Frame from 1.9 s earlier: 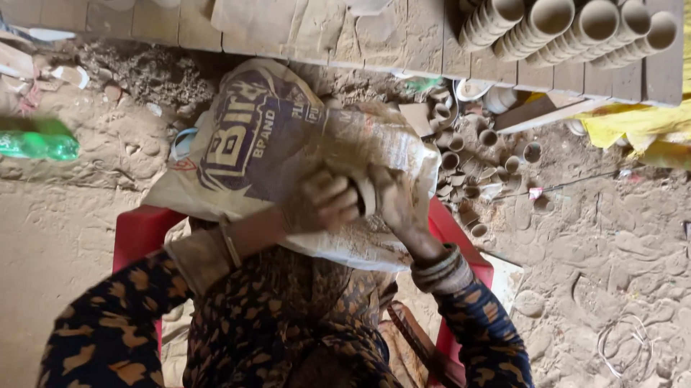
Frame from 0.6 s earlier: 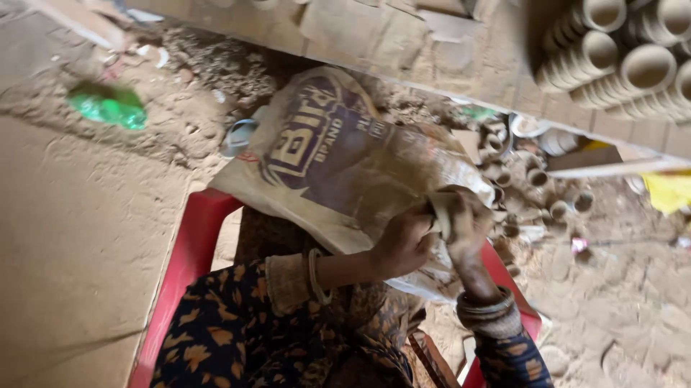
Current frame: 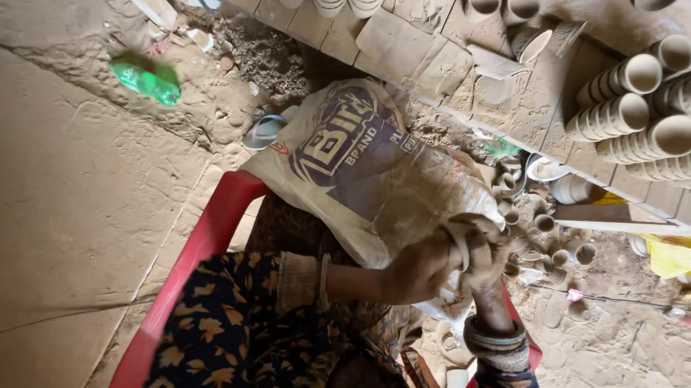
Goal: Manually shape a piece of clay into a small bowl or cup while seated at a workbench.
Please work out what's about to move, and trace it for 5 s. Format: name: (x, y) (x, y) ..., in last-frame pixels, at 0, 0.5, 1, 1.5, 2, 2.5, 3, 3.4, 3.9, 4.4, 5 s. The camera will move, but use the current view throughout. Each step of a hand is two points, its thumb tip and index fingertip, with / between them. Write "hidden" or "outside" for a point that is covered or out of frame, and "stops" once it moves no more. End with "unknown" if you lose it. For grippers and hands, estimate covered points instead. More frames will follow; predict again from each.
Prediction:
small ribbed clay cup: (464, 245) (475, 245) (478, 237) (476, 238) (476, 240) (463, 243) (492, 246) (468, 236) (455, 213) (436, 222) (484, 247)
piece of beige sandpaper: (450, 278) (455, 246) (460, 264) (457, 255) (463, 272) (436, 258) (394, 208) (401, 204) (406, 194) (417, 206) (397, 186)
left hand: (455, 255)/(461, 254) (463, 257)/(471, 256) (460, 253)/(465, 252) (467, 244)/(466, 246) (462, 249)/(459, 249) (462, 250)/(467, 248) (400, 197)/(407, 178) (398, 199)/(412, 181) (388, 178)/(413, 168) (408, 185)/(429, 178) (379, 178)/(396, 163)
right hand: (469, 240)/(460, 220) (461, 227)/(476, 221) (466, 237)/(476, 222) (465, 228)/(487, 217) (465, 229)/(472, 218) (466, 226)/(465, 217) (519, 237)/(468, 221) (506, 224)/(477, 210) (443, 226)/(481, 209) (426, 227)/(462, 208) (516, 231)/(463, 219)

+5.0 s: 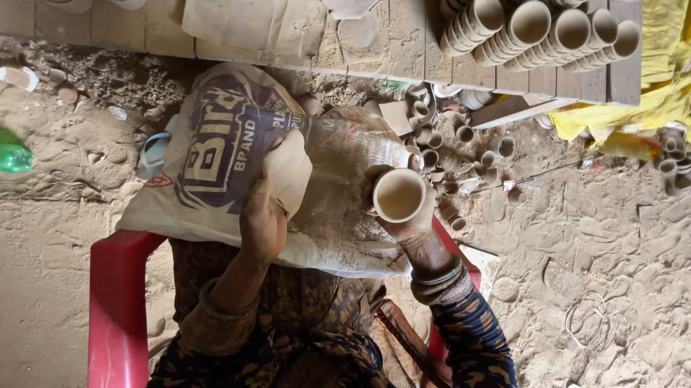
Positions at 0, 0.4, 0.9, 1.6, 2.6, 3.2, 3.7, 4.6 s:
piece of beige sandpaper: (289, 172) (314, 181) (373, 178) (386, 203) (359, 180) (361, 178) (352, 189) hidden
left hand: (264, 174)/(279, 148) (285, 193)/(303, 172) (399, 219)/(410, 201) (386, 213)/(403, 201) (389, 223)/(398, 210) (388, 209)/(396, 203) (347, 203)/(365, 191) (384, 246)/(406, 243)
right hand: (422, 169)/(371, 176) (437, 170)/(392, 164) (424, 174)/(404, 168) (400, 178)/(416, 176) (399, 180)/(395, 173) (395, 178)/(409, 169) (444, 178)/(415, 164) (384, 191)/(375, 190)

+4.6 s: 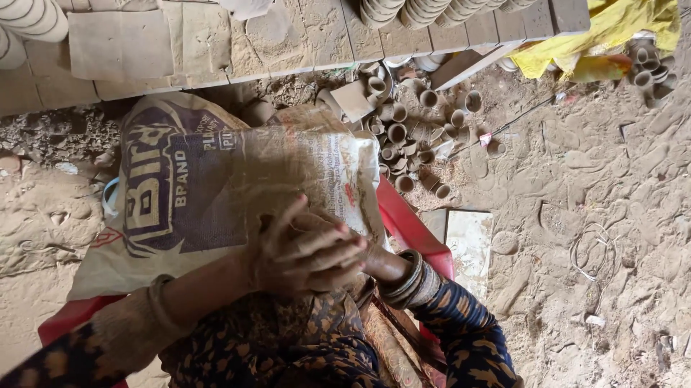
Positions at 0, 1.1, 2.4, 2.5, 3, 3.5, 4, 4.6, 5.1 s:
small ribbed clay cup: hidden (328, 203) (317, 216) (353, 150) (395, 131) (309, 186) (314, 165) (353, 191) (352, 165)
piece of beige sandpaper: hidden (300, 226) (226, 198) (221, 196) (193, 163) (228, 172) (261, 181) (339, 206) hidden
left hand: (345, 244)/(360, 240) (321, 210)/(323, 185) (297, 208)/(306, 172) (286, 199)/(300, 164) (230, 178)/(234, 144) (229, 166)/(232, 137) (263, 187)/(267, 155) (352, 208)/(356, 210) (351, 194)/(350, 195)
right hand: (335, 187)/(319, 191) (326, 201)/(322, 189) (316, 225)/(322, 202) (351, 170)/(353, 146) (372, 154)/(385, 124) (317, 196)/(311, 172) (323, 186)/(323, 161) (353, 183)/(350, 160) (358, 166)/(350, 151)

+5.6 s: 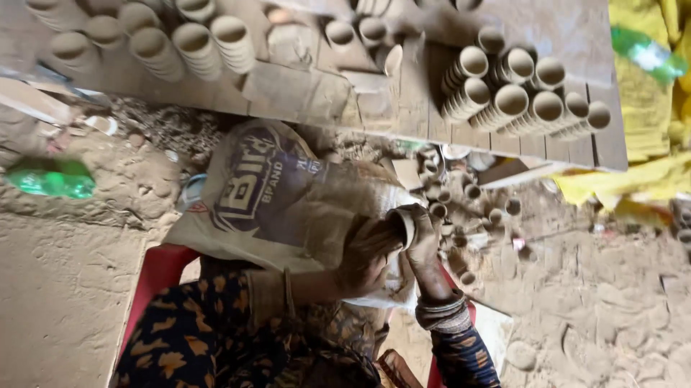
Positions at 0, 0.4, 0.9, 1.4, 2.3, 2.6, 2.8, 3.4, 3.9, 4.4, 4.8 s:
small ribbed clay cup: (404, 228) (401, 236) (409, 236) (415, 242) (433, 238) (431, 246) (432, 246) (407, 244) (405, 242) (410, 249) (410, 246)
piece of beige sandpaper: hidden hidden (393, 207) (393, 245) (384, 224) (335, 212) (339, 215) (381, 231) (379, 229) (383, 234) (386, 236)
left hand: (394, 269)/(426, 267) (408, 243)/(414, 225) (383, 201)/(389, 214) (414, 253)/(419, 239) (374, 241)/(375, 210) (325, 202)/(335, 183) (328, 208)/(341, 192) (409, 266)/(418, 236) (401, 264)/(409, 243) (402, 268)/(412, 251) (399, 273)/(411, 257)
right hand: (401, 219)/(406, 210) (402, 224)/(403, 215) (405, 220)/(411, 213) (418, 225)/(420, 214) (464, 221)/(426, 210) (449, 230)/(409, 230) (449, 219)/(412, 234) (428, 235)/(408, 228) (408, 231)/(411, 225) (407, 238)/(419, 229) (404, 238)/(415, 229)

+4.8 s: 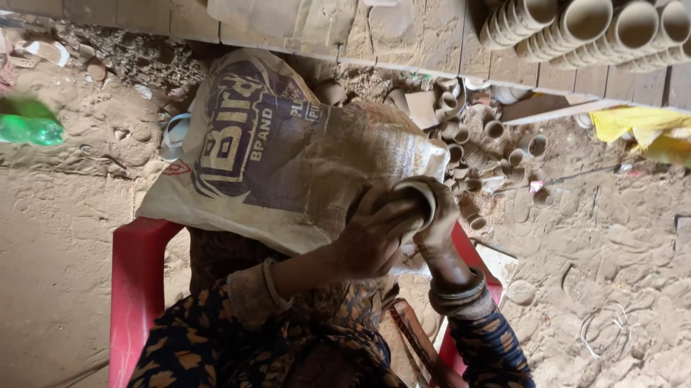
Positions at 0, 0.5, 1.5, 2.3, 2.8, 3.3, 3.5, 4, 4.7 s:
small ribbed clay cup: (415, 203) (416, 202) (431, 221) hidden hidden (371, 209) (373, 204) (378, 190) (390, 193)
piece of beige sandpaper: (389, 199) (391, 194) (325, 178) (413, 225) (378, 222) (349, 220) (344, 210) (332, 186) (348, 200)
left hand: (405, 241)/(419, 222) (412, 233)/(424, 214) (321, 195)/(336, 175) (415, 268)/(439, 246) (391, 195)/(405, 170) (370, 168)/(394, 160) (383, 179)/(404, 161) (323, 144)/(352, 144) (333, 170)/(370, 147)
right hand: (408, 195)/(420, 182) (413, 190)/(425, 182) (457, 200)/(405, 207) (403, 196)/(429, 196) (386, 210)/(380, 202) (377, 210)/(379, 186) (369, 209)/(371, 199) (378, 218)/(392, 169) (370, 216)/(401, 173)

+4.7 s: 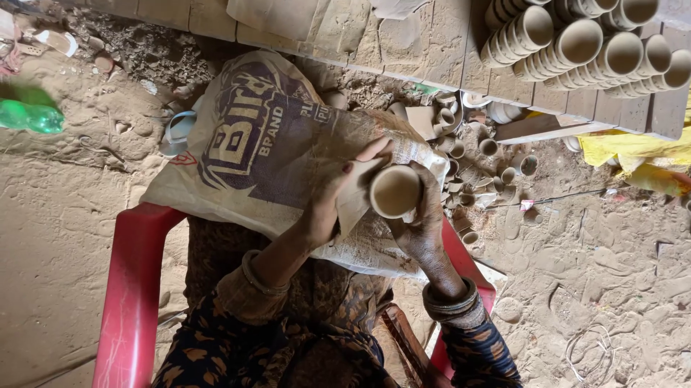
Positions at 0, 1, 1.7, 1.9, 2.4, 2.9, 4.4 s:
piece of beige sandpaper: (356, 194) (358, 192) (365, 177) hidden hidden hidden hidden
left hand: (344, 164)/(380, 145) (344, 166)/(373, 146) (352, 169)/(375, 142) (350, 169)/(373, 142) (372, 163)/(379, 133) (400, 194)/(401, 153) (390, 187)/(398, 165)
right hand: (374, 213)/(407, 172) (396, 205)/(402, 189) (407, 194)/(403, 175) (392, 203)/(394, 180) (383, 213)/(392, 209) (381, 206)/(385, 202) (383, 211)/(384, 209)

